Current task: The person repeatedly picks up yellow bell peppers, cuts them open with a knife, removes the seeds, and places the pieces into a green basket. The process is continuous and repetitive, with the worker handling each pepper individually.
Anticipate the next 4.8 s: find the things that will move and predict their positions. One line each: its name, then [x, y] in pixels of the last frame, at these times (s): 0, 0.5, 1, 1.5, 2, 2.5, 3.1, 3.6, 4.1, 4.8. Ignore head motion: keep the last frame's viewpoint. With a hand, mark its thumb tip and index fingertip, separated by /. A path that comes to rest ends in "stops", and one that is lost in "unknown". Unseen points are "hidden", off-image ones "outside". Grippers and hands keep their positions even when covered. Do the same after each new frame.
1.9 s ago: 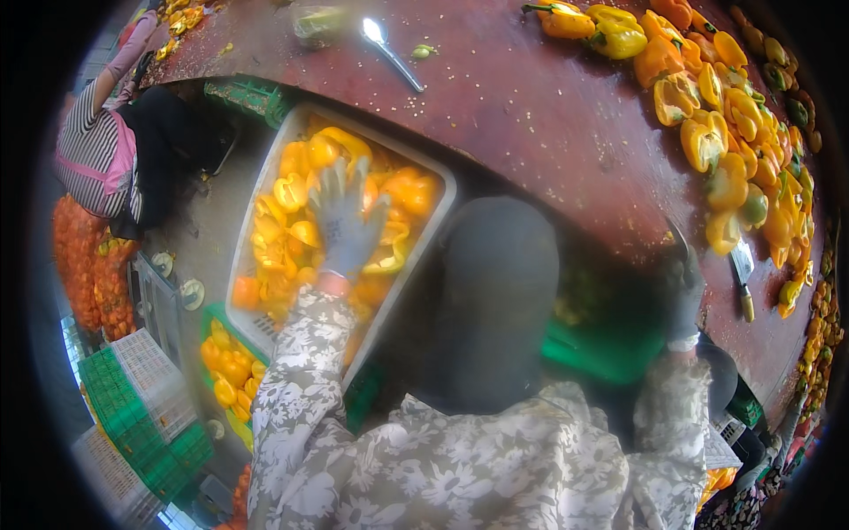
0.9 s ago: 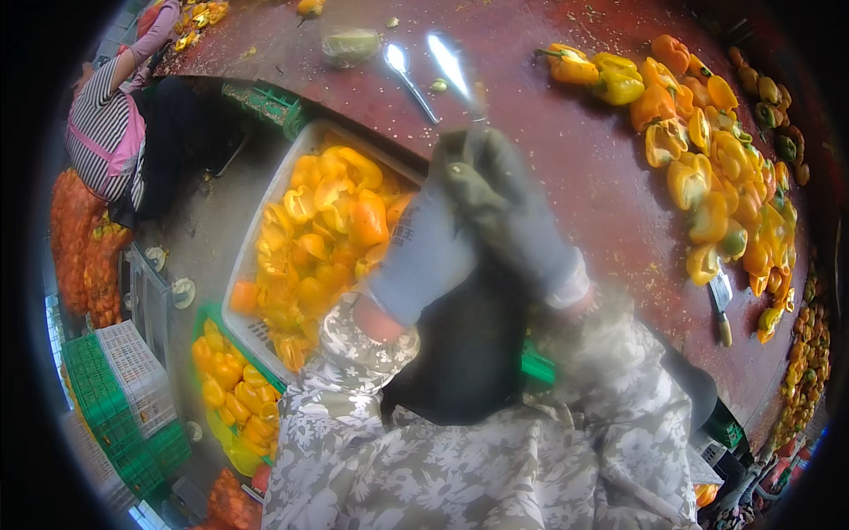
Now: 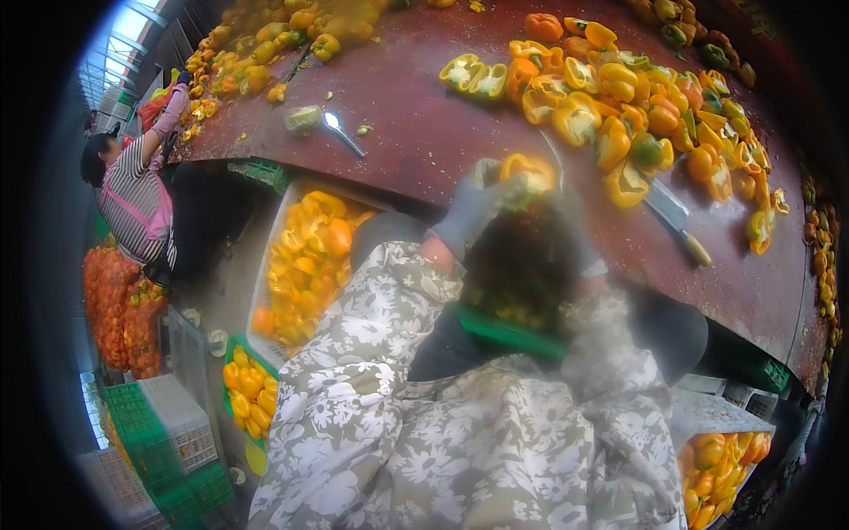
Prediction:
metal spoon: [556, 166] [569, 242] [568, 268] [566, 293] [566, 241] [564, 188] hidden hidden [564, 179] [689, 281]
orange-yellow pepper half with stem: [527, 176] [530, 222] [544, 229] [560, 225] [574, 249] [329, 208] hidden hidden hidden hidden
yellow-green pepper half: [488, 83] [488, 83] [488, 83] [488, 83] [488, 83] [488, 83] [471, 143] [530, 202] [550, 241] hidden
yellow-green pepper half: [462, 72] [462, 72] [462, 72] [462, 72] [462, 72] [462, 72] [491, 142] [537, 155] [581, 170] [581, 174]
left hand: [515, 177]/[512, 172] [534, 225]/[539, 214] [539, 230]/[529, 211] [550, 211]/[557, 210] [566, 214]/[587, 233] [343, 203]/[300, 189] [412, 177]/[425, 160] [526, 158]/[508, 135] [525, 220]/[506, 202] [548, 305]/[548, 288]
right hand: [543, 190]/[536, 182] [561, 274]/[576, 246] [525, 288]/[528, 261] [557, 274]/[538, 284] [550, 318]/[546, 287] [572, 215]/[571, 206] [494, 160]/[495, 140] [555, 206]/[560, 184] [577, 190]/[581, 163] [662, 285]/[658, 276]

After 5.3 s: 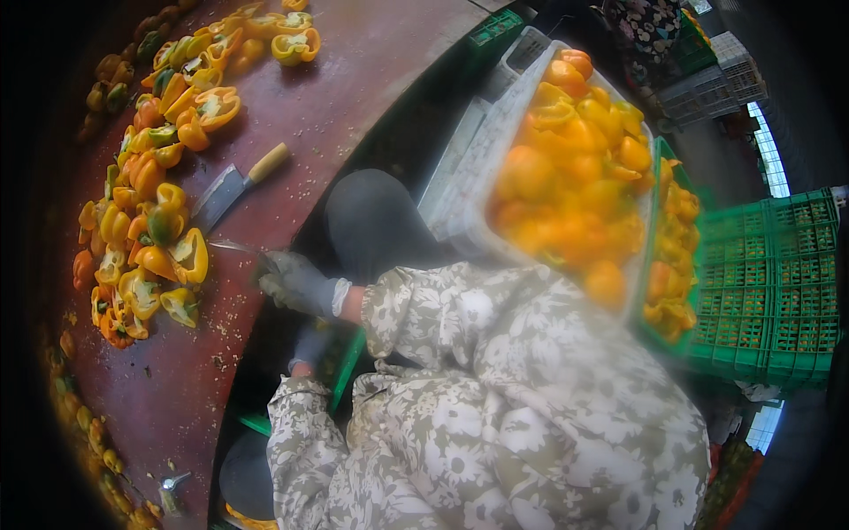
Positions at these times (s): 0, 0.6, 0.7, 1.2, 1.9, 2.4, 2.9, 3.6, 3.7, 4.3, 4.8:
metal spoon: [239, 248] [238, 346] [241, 331] hidden hidden [213, 410] [231, 354] [163, 266] [174, 270] [226, 270] [254, 321]
yellow-green pepper half: hidden [243, 393] [245, 388] [236, 394] [227, 346] [269, 487] outside hidden hidden hidden hidden
yellow-green pepper half: [180, 306] [180, 306] [180, 306] [180, 306] [180, 306] [180, 306] [180, 306] [180, 306] [187, 294] [235, 357] [235, 373]
left hand: [326, 321]/[329, 319] [251, 381]/[245, 354] [246, 379]/[240, 354] [230, 384]/[231, 360] [228, 336]/[198, 332] [282, 469]/[250, 474] outside outside outside [218, 355]/[219, 334] [215, 376]/[219, 346]
right hand: [263, 285]/[258, 278] [260, 360]/[255, 353] [268, 345]/[254, 332] [284, 368]/[273, 364] [255, 315]/[250, 315] [238, 414]/[231, 407] [258, 369]/[253, 355] [178, 288]/[178, 262] [185, 282]/[188, 257] [245, 301]/[235, 295] [269, 366]/[275, 370]

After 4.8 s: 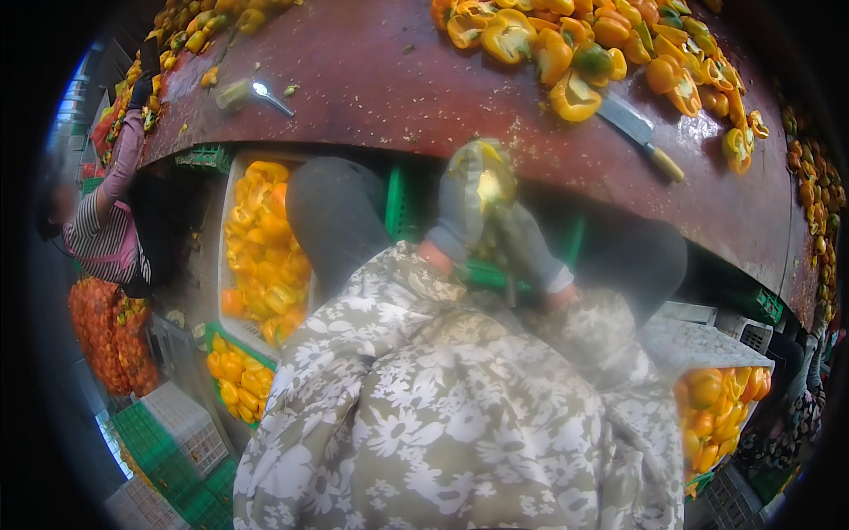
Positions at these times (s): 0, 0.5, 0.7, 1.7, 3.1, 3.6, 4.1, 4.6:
metal spoon: [537, 185] [493, 223] [522, 206] [574, 138] [549, 177] [591, 58] [567, 153] [553, 177]
yellow-green pepper half: [486, 175] [482, 163] [473, 149] hidden hidden hidden hidden hidden
yellow pepper half: [574, 98] [574, 98] [574, 98] [474, 158] [216, 212] hidden hidden hidden
orange-yellow pepper half: [553, 56] [553, 56] [553, 56] [553, 56] [553, 56] [570, 65] [481, 153] [480, 162]
left hand: [471, 148]/[495, 145] [482, 139]/[522, 166] [444, 120]/[487, 130] [460, 157]/[478, 139] [241, 193]/[210, 193] [267, 200]/[248, 183] [472, 141]/[492, 133] [468, 145]/[484, 138]
right hand: [495, 211]/[485, 215] [516, 241]/[509, 221] [535, 222]/[536, 209] [559, 166]/[551, 154] [558, 195]/[561, 183] [572, 79]/[591, 76] [553, 171]/[556, 152] [489, 212]/[482, 197]

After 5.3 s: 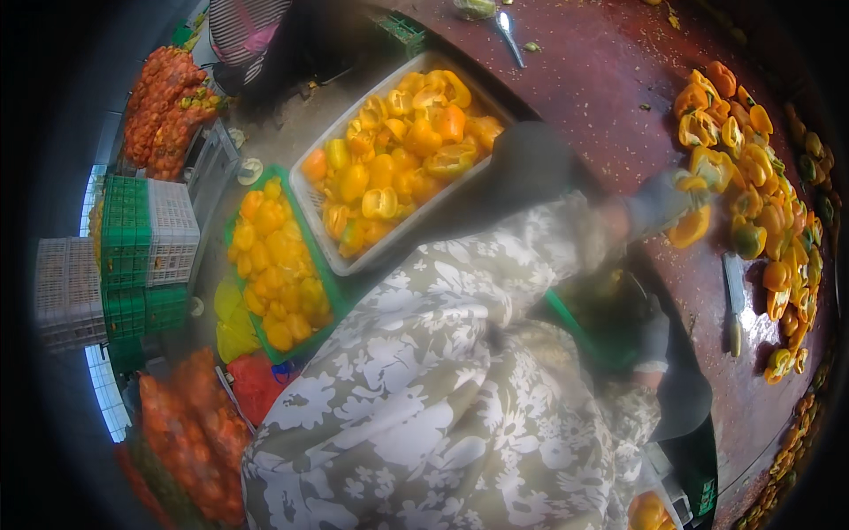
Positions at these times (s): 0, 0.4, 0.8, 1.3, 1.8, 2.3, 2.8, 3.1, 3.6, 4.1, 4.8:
metal spoon: [638, 288] [693, 215] [683, 235] [665, 264] [616, 297] [613, 308] [639, 304] [649, 287] [657, 141] [682, 230] [687, 240]
large yellow pepper half: [710, 168] [710, 168] [688, 185] [674, 231] [685, 238] [664, 234] [707, 214] [341, 96] hidden hidden hidden
orange pepper half: [698, 129] [698, 129] [698, 129] [698, 129] [698, 129] [698, 129] [698, 129] [698, 129] [691, 134] [665, 217] [643, 216]
left hand: [688, 190]/[690, 192] [356, 188]/[341, 169] [561, 126]/[564, 96] [657, 225]/[668, 206] [668, 241]/[672, 214] [652, 199]/[657, 215] [716, 204]/[708, 182] [372, 98]/[330, 81] [357, 132]/[358, 120] [646, 204]/[647, 210] [639, 192]/[639, 203]
right hand: [639, 304]/[648, 285] [692, 231]/[695, 232] [684, 186]/[681, 180] [659, 285]/[670, 272] [628, 263]/[625, 255] [615, 276]/[609, 271] [642, 301]/[644, 293] [651, 305]/[654, 300] [663, 152]/[674, 146] [664, 243]/[660, 229] [615, 300]/[615, 294]

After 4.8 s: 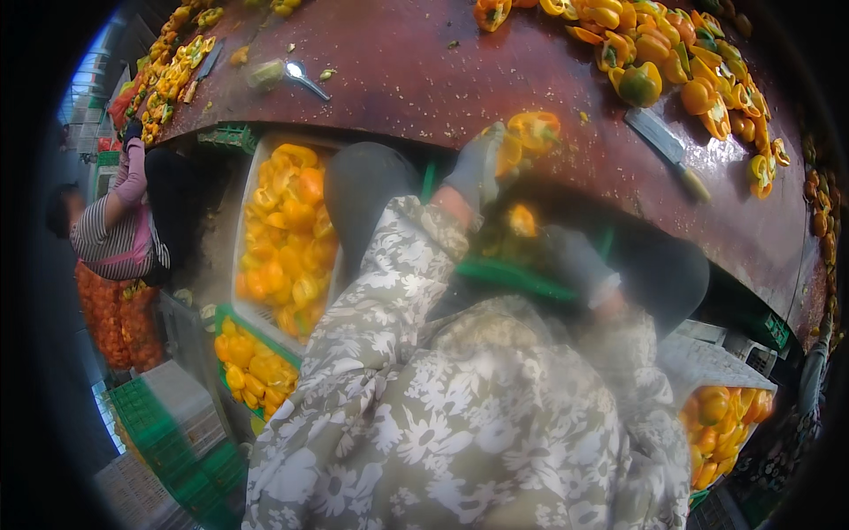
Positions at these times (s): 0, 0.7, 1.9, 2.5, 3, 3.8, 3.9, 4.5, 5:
metal spoon: [581, 132] [594, 136] hidden [596, 137] hidden hidden hidden [599, 138] [707, 189]
cleaver with wooden handle: [665, 146] [665, 146] [548, 137] [584, 112] [586, 139] [586, 139] [586, 139] [586, 138] [689, 189]
orange pepper half: [520, 140] [525, 163] [511, 128] [500, 149] [521, 188] [508, 169] [509, 173] [418, 80] hidden
left hand: [503, 122]/[513, 130] [528, 157]/[521, 141] [521, 137]/[499, 121] [502, 138]/[488, 130] [528, 181]/[527, 157] [502, 151]/[518, 144] [496, 148]/[519, 149] [412, 66]/[413, 55] [300, 176]/[284, 163]
right hand: [544, 235]/[543, 229] [557, 160]/[559, 158] [566, 186]/[560, 185] [596, 155]/[606, 129] [565, 163]/[555, 141] [526, 200]/[528, 185] [524, 205]/[522, 189] [610, 163]/[610, 145] [721, 197]/[718, 192]

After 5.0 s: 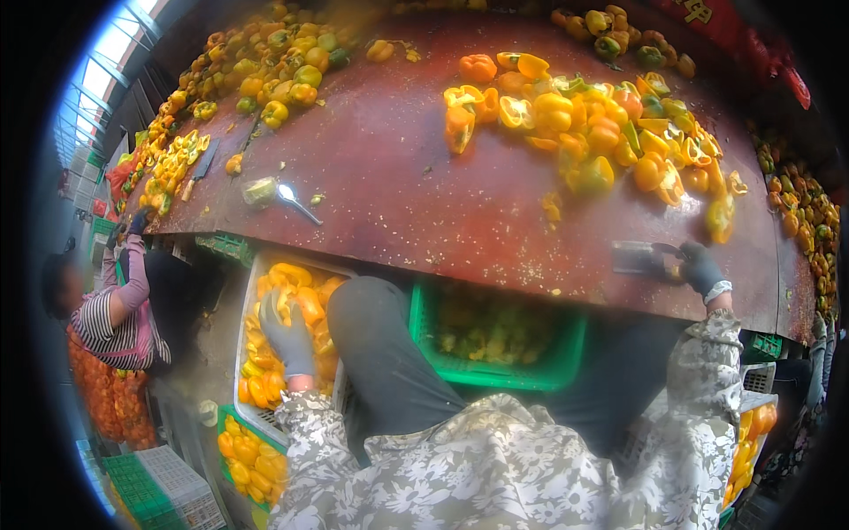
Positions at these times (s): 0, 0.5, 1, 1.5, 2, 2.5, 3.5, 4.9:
metal spoon: [667, 253] [520, 45] [500, 104] [579, 201] [662, 236] [682, 240] [541, 290] hidden
green and yellow pepper half: [590, 176] [590, 176] [604, 237] [611, 301] hidden hidden [519, 321] [494, 317]
red-orange pepper piece: [478, 68] [491, 72] [479, 122] [471, 132] hidden hidden hidden hidden
left hand: [296, 300]/[281, 288] [504, 83]/[496, 54] [489, 134]/[480, 101] [459, 183]/[443, 156] [528, 318]/[529, 309] [494, 332]/[490, 329] [477, 301]/[501, 295] [488, 280]/[507, 290]
right hand: [681, 256]/[678, 252] [527, 60]/[530, 49] [515, 118]/[503, 95] [574, 207]/[577, 185] [666, 245]/[664, 232] [668, 234]/[656, 222] [530, 327]/[512, 304] [504, 346]/[504, 339]

